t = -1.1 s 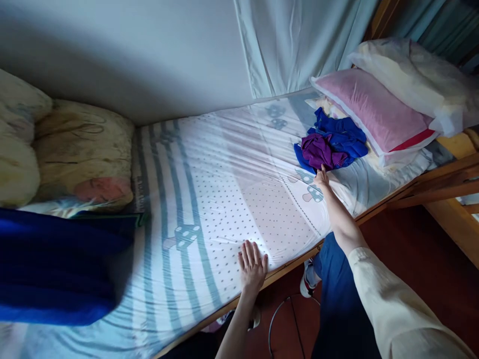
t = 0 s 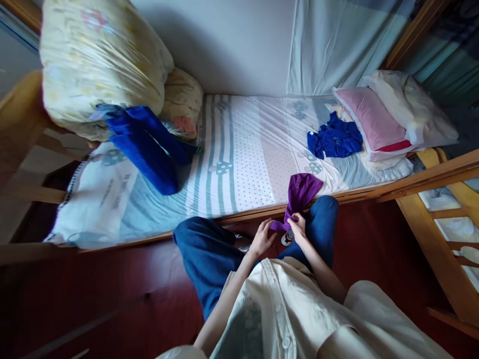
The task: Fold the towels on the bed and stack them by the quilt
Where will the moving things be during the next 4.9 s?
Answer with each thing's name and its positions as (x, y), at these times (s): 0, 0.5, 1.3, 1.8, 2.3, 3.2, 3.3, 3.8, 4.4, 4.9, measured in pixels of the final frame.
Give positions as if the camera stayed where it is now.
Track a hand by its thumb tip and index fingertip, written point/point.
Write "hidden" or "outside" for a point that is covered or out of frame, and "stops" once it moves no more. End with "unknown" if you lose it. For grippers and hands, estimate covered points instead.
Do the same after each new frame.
purple towel: (299, 195) (299, 201) (296, 201) (287, 211) (244, 235) (225, 212) (227, 207) (247, 179) (264, 174) (248, 176)
left hand: (274, 233)/(275, 222) (284, 235)/(279, 232) (275, 215)/(277, 218) (271, 236)/(274, 240) (214, 203)/(225, 205) (135, 167)/(153, 160) (145, 164)/(157, 160) (140, 157)/(153, 155) (148, 161)/(155, 164) (111, 158)/(124, 164)
right hand: (288, 219)/(291, 218) (296, 219)/(298, 221) (283, 224)/(290, 224) (273, 238)/(276, 235) (280, 243)/(287, 238) (311, 213)/(320, 214) (320, 202)/(329, 203) (344, 170)/(350, 170) (362, 148)/(365, 149) (359, 155)/(357, 157)

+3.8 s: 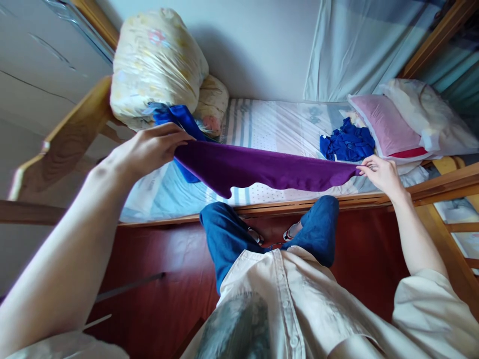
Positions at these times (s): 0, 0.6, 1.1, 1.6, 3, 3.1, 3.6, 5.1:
purple towel: (266, 168) (280, 165) (266, 165) (269, 169) (268, 163) (268, 164) (273, 169) (265, 165)
left hand: (189, 139)/(194, 140) (189, 146)/(192, 150) (166, 140)/(171, 146) (160, 141)/(168, 143) (215, 197)/(222, 196) (214, 197)/(219, 197) (219, 199)/(222, 202) (256, 194)/(252, 185)
right hand: (354, 165)/(361, 167) (373, 146)/(376, 147) (370, 153)/(368, 155) (362, 155)/(363, 159) (320, 186)/(316, 186) (321, 187)/(317, 187) (327, 191)/(323, 191) (252, 182)/(248, 176)

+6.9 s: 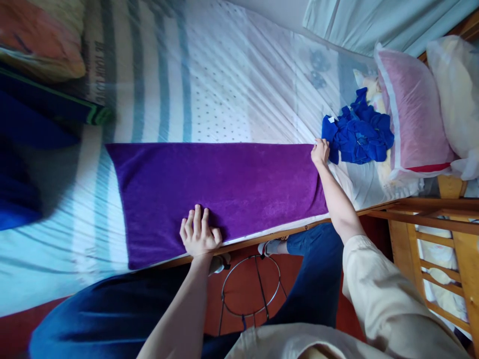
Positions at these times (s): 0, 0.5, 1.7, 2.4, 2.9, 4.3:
purple towel: (223, 194) (218, 197) (220, 195) (220, 196) (242, 192) (242, 192)
right hand: (312, 143)/(312, 140) (305, 154)/(309, 145) (322, 190)/(325, 189) (326, 202)/(330, 197) (304, 186)/(306, 174) (243, 206)/(250, 188)

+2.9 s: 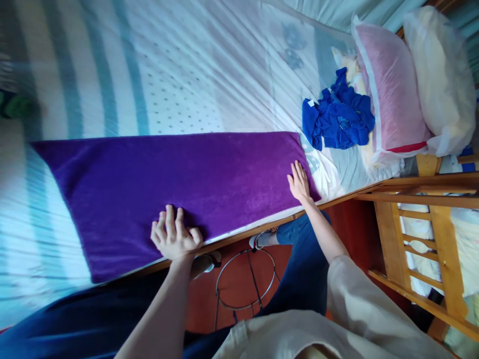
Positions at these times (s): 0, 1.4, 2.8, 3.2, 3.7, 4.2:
left hand: (196, 227)/(180, 207) (193, 224)/(182, 205) (98, 165)/(70, 145) (146, 191)/(126, 171) (182, 223)/(165, 205) (182, 224)/(168, 207)
right hand: (288, 174)/(289, 161) (222, 200)/(228, 181) (225, 198)/(228, 181) (225, 199)/(229, 181) (226, 198)/(229, 181) (234, 207)/(234, 190)

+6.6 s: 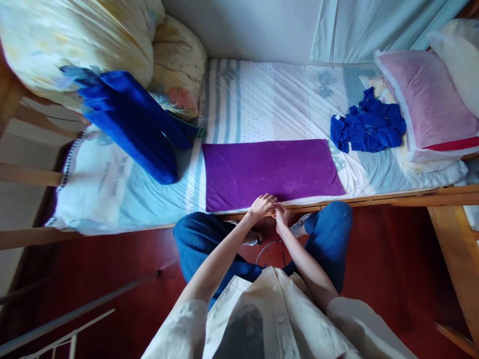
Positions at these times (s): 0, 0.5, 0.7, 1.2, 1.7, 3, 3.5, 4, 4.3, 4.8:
purple towel: (272, 173) (270, 171) (271, 173) (270, 171) (269, 170) (277, 161) (270, 150) (263, 196) (260, 220) (261, 148)
left hand: (272, 205)/(276, 201) (268, 201)/(275, 201) (267, 169)/(273, 170) (270, 145)/(274, 141) (271, 142)/(271, 141) (214, 84)/(217, 85) (130, 60)/(131, 40) (140, 168)/(147, 148) (155, 187)/(157, 172) (185, 112)/(183, 106)
right hand: (274, 202)/(273, 202) (274, 197)/(272, 203) (274, 199)/(273, 204) (275, 196)/(274, 204) (275, 197)/(274, 206) (349, 179)/(350, 175) (398, 118)/(396, 109) (378, 166)/(379, 154) (358, 174)/(362, 165) (325, 122)/(330, 115)

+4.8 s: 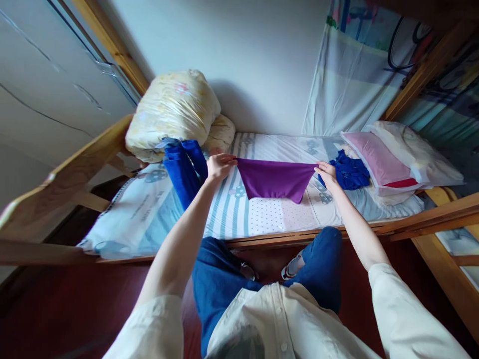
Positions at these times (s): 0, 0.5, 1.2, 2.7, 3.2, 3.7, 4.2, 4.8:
purple towel: (275, 178) (274, 195) (273, 204) stops
left hand: (237, 161)/(235, 158) (241, 212)/(242, 211) (242, 231)/(240, 229) (249, 185)/(250, 185) (257, 191)/(255, 184) (258, 214)/(255, 205) (245, 233)/(243, 225) (245, 231)/(244, 233)
right hand: (311, 166)/(313, 163) (305, 209)/(303, 206) (303, 224)/(305, 224) (294, 182)/(292, 181) (279, 190)/(279, 184) (284, 210)/(283, 201) (301, 227)/(300, 219) (300, 223)/(300, 224)

